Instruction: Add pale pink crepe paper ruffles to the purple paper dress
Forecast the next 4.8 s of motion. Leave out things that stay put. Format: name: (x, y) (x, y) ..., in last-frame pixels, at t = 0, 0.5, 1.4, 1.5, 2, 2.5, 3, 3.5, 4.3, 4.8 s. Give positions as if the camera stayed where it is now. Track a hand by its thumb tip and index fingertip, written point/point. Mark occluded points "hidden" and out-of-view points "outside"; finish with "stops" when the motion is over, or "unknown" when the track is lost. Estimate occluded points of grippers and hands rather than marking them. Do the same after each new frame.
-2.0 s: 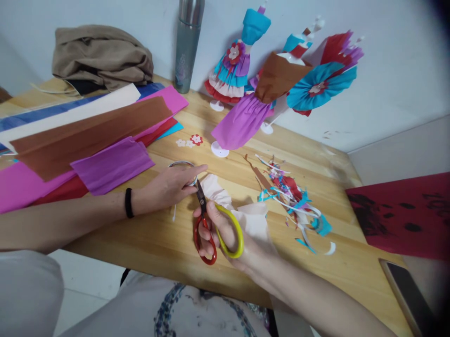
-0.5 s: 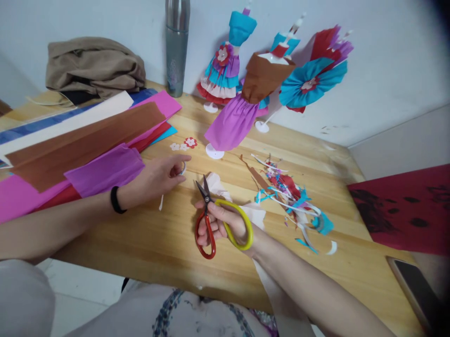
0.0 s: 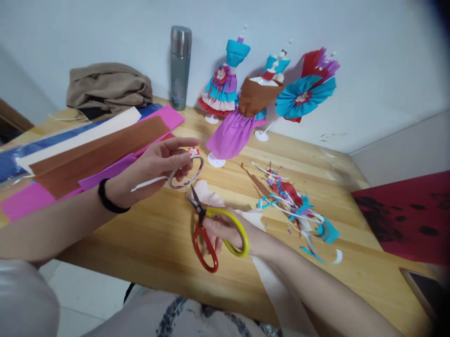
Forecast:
red and yellow handled scissors: (207, 222) (193, 222) (194, 229) stops
thin white tape roll: (186, 170) (201, 165) (222, 171) (224, 170) (224, 166) (225, 169) (224, 170) (225, 171) (223, 180) (226, 180)
left hand: (196, 159)/(200, 147) (210, 152)/(214, 139) (220, 168)/(219, 164) (220, 171)/(220, 164) (212, 172)/(221, 163) (213, 163)/(218, 165) (215, 169)/(210, 176) (208, 161)/(210, 159) (214, 178)/(214, 178) (215, 176)/(216, 172)
right hand: (199, 219)/(205, 239) (196, 234)/(199, 221) (220, 192)/(209, 191) (225, 191)/(214, 193) (237, 184)/(229, 191) (237, 186)/(231, 192) (236, 185)/(230, 191) (238, 186)/(234, 190) (237, 188)/(237, 194) (244, 187)/(242, 187)

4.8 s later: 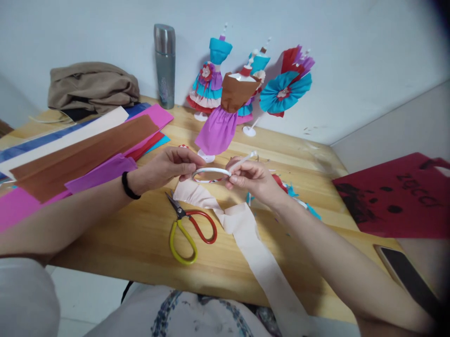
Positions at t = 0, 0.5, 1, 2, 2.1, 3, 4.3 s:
thin white tape roll: (212, 174) (188, 166) (140, 138) stops
pale pink crepe paper strip: (236, 220) (236, 220) (236, 220) (199, 195) (200, 196) (214, 179) (211, 180)
left hand: (201, 170)/(203, 167) (177, 171)/(178, 174) (137, 146)/(133, 145) (181, 199)/(179, 198) (184, 203)/(181, 197) (192, 165)/(198, 163) (195, 149)/(188, 154)
right hand: (229, 179)/(229, 180) (237, 180)/(229, 167) (231, 192)/(224, 189) (215, 210)/(209, 207) (218, 205)/(211, 205) (224, 177)/(223, 178) (218, 168)/(216, 168)

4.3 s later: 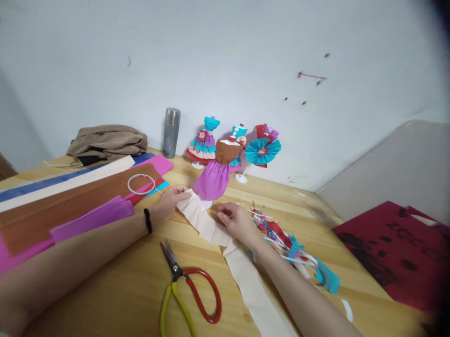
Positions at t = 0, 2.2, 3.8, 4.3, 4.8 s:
pale pink crepe paper strip: (211, 227) (206, 233) (213, 244) (211, 243) (207, 237)
right hand: (218, 214)/(215, 214) (215, 222)/(202, 227) (230, 132)/(232, 142) (235, 183)/(236, 194) (203, 221)/(204, 216)

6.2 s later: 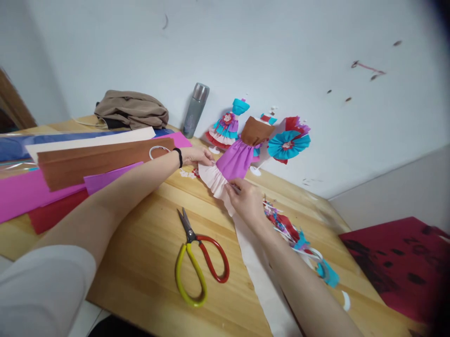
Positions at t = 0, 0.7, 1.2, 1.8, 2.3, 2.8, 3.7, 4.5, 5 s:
pale pink crepe paper strip: (219, 185) (219, 186) (216, 186) (216, 185) (216, 185) (217, 185) (216, 186) (220, 184) (246, 161)
left hand: (215, 168)/(213, 165) (213, 167)/(215, 163) (210, 168)/(212, 164) (213, 165)/(213, 161) (217, 156)/(220, 159) (213, 166)/(215, 162) (211, 166)/(217, 161) (210, 162)/(211, 159) (229, 142)/(230, 140)
right hand: (228, 185)/(226, 187) (228, 185)/(225, 188) (226, 188)/(222, 190) (225, 188)/(223, 190) (225, 190)/(222, 187) (227, 187)/(224, 186) (226, 187)/(222, 188) (229, 182)/(226, 186) (260, 159)/(264, 165)

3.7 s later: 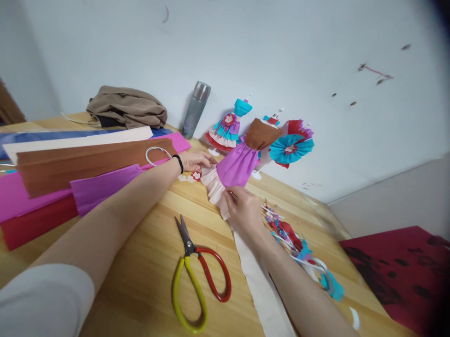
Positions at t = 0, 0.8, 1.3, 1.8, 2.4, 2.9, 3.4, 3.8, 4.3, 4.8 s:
pale pink crepe paper strip: (217, 191) (221, 190) (250, 166) (251, 163) (250, 165) (248, 166) (233, 187) (231, 190) (236, 192) (245, 207)
left hand: (211, 170)/(218, 164) (211, 165)/(211, 162) (231, 145)/(233, 143) (231, 141)/(233, 138) (230, 140)/(231, 139) unknown
right hand: (227, 193)/(222, 193) (231, 188)/(228, 192) (266, 165)/(270, 171) (268, 160)/(269, 170) (269, 161)/(268, 168) (266, 163)/(266, 170) (243, 179)/(244, 187) (239, 181)/(241, 189) (244, 180)/(245, 186) (243, 190)/(246, 197)

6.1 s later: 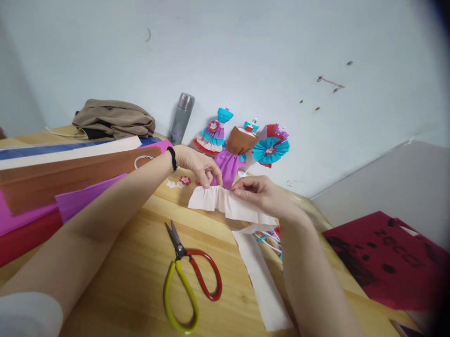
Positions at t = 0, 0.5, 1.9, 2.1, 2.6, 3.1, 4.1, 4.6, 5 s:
pale pink crepe paper strip: (226, 203) (223, 205) (212, 207) (212, 206) (212, 206) (214, 206) (213, 204) stops
left hand: (205, 193)/(219, 192) (197, 186)/(202, 187) (192, 184)/(194, 183) stops
right hand: (231, 193)/(235, 199) (229, 195)/(235, 201) (216, 201)/(219, 206) stops

